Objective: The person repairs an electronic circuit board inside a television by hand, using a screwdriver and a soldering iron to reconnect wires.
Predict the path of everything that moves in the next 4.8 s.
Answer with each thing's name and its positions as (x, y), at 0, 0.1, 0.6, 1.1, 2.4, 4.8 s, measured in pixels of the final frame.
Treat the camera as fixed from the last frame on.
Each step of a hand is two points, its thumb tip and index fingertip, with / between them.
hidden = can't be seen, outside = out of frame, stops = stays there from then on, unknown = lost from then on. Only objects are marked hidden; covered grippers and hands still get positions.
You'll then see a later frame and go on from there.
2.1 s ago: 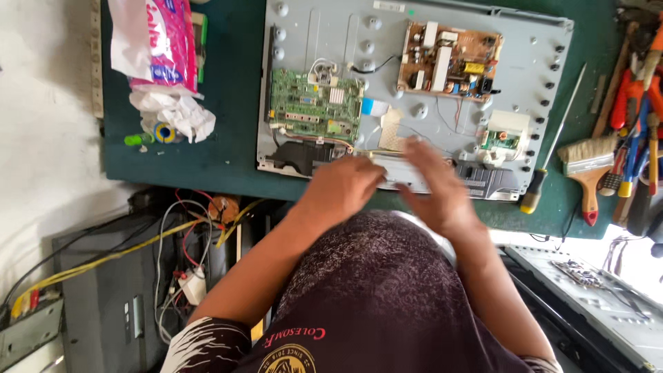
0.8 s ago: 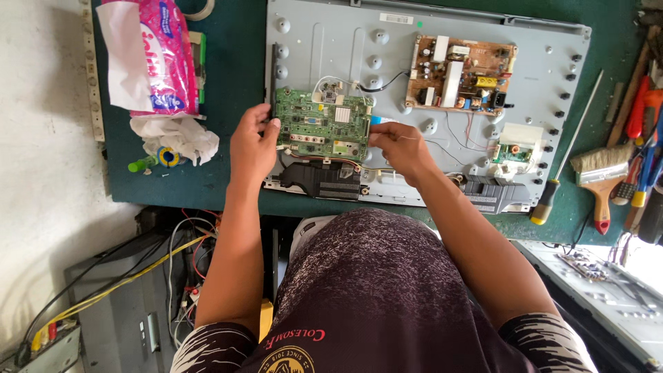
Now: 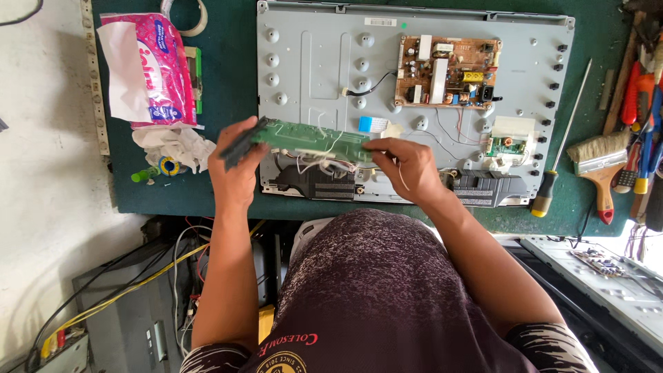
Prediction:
green circuit board: (308, 141) (311, 147) (325, 146) (327, 140) (337, 141) (337, 141)
left hand: (265, 146)/(248, 126) (270, 156)/(252, 134) (270, 161)/(269, 141) (279, 162)/(270, 140) (376, 188)/(378, 184) (377, 194)/(371, 193)
right hand: (372, 159)/(365, 150) (373, 168)/(368, 159) (378, 170)/(372, 162) (381, 165)/(373, 151) (395, 216)/(390, 197) unknown

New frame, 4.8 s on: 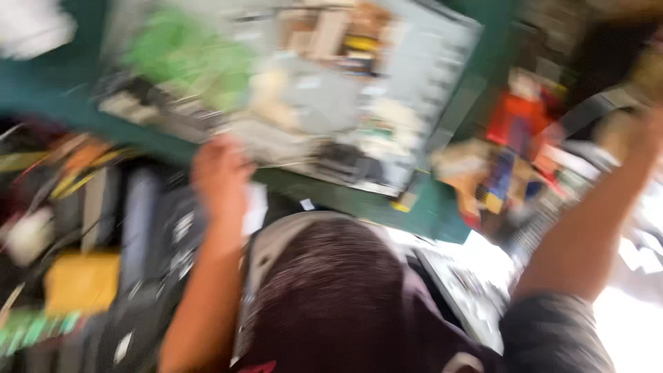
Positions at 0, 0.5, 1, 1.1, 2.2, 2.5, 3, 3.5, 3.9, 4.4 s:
orange soldering iron: hidden hidden hidden (566, 165) (317, 99) (311, 101) (238, 82) (241, 98) (249, 78) (300, 110)
thin white wire: hidden (240, 163) hidden hidden (256, 144) (245, 141) (216, 117) (246, 137) (254, 135) (250, 147)
left hand: (223, 152)/(218, 151) (190, 153)/(187, 156) (219, 160)/(204, 157) (222, 153)/(212, 149) (238, 132)/(241, 134) (234, 135)/(226, 132) (235, 139)/(226, 131) (254, 150)/(253, 145) (251, 140)/(250, 137) (238, 132)/(233, 132)

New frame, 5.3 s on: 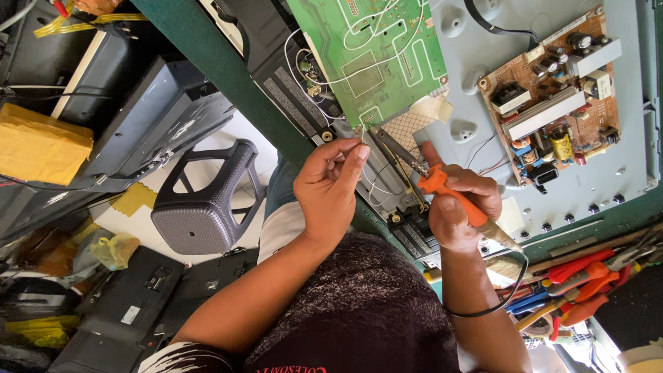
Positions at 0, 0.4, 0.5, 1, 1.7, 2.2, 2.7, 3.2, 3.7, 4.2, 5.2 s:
orange soldering iron: (439, 183) (435, 183) (434, 183) (433, 183) (430, 182) (431, 183) (430, 183) (434, 185) (436, 186) (439, 186) (406, 272)
left hand: (363, 156)/(355, 144) (365, 156)/(357, 145) (366, 157)/(357, 145) (365, 156)/(356, 144) (366, 156)/(358, 145) (366, 156)/(357, 145) (366, 155)/(357, 144) (367, 156)/(358, 145) (366, 156)/(357, 145) (366, 156)/(357, 144) (279, 298)/(274, 287)
right hand: (443, 201)/(452, 189) (437, 202)/(448, 191) (436, 202)/(447, 190) (433, 201)/(444, 190) (429, 203)/(443, 191) (428, 203)/(442, 191) (429, 203)/(442, 192) (433, 206)/(446, 194) (436, 206)/(448, 194) (440, 207)/(451, 195) (438, 287)/(418, 274)

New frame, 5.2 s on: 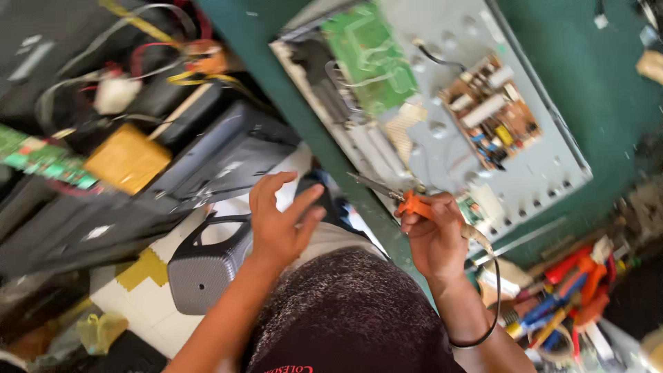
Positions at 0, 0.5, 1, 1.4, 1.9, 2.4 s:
orange soldering iron: (413, 204) (340, 229) (285, 280) (260, 302) (314, 265) (335, 257)
left hand: (322, 209)/(320, 195) (225, 249)/(219, 228) (198, 268)/(208, 250) (186, 280)/(192, 273) (183, 271)/(168, 277) (198, 242)/(177, 235)
right hand: (438, 209)/(423, 205) (352, 248)/(351, 228) (299, 306)/(285, 301) (282, 350)/(267, 322) (325, 287)/(324, 265) (360, 265)/(345, 263)

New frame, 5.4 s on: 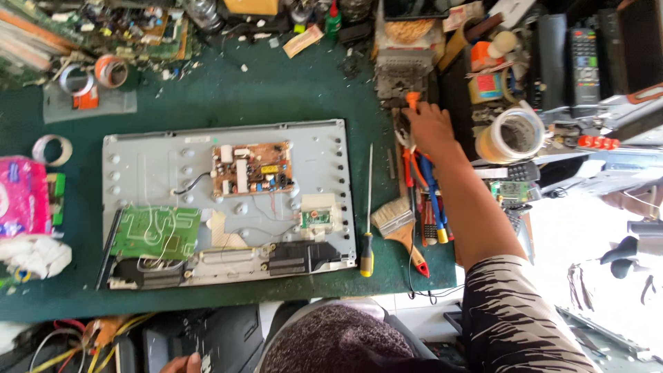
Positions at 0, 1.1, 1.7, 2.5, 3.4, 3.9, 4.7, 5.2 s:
green circuit board: (155, 232) (155, 232) (159, 233) (138, 226) (128, 225) (144, 222) (152, 215) (156, 224)
thin white wire: (208, 265) (208, 265) (212, 256) (217, 228) (196, 209) (190, 205) (209, 210) (203, 205)
right hand: (417, 129)/(405, 115) (260, 255)/(256, 246) (207, 240)/(202, 241) (203, 232)/(206, 227) (194, 219)/(187, 211) (192, 236)/(191, 225) (202, 230)/(207, 223) (201, 234)/(204, 229)

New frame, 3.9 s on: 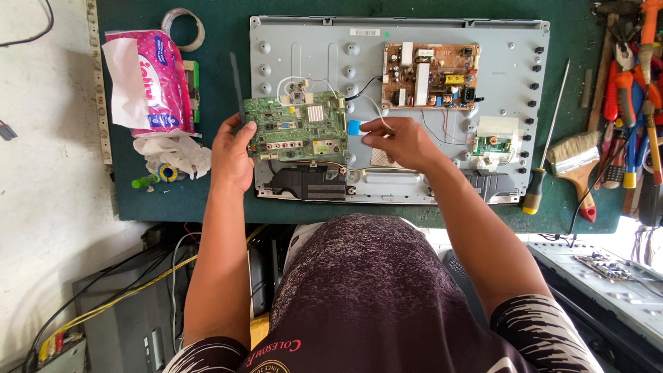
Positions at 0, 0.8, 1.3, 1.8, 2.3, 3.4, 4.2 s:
green circuit board: (295, 127) (314, 119) (310, 131) stops
thin white wire: (378, 110) (387, 119) (375, 113) (369, 115) stops
left hand: (254, 125)/(245, 116) (269, 119)/(262, 103) (268, 130)/(259, 118) (271, 137)/(258, 123) (268, 135)/(256, 123) (277, 170)/(275, 166) (276, 163)/(258, 150)
right hand: (368, 148)/(363, 135) (365, 142)/(368, 135) (360, 147)/(361, 142) (355, 149)/(358, 142) stops

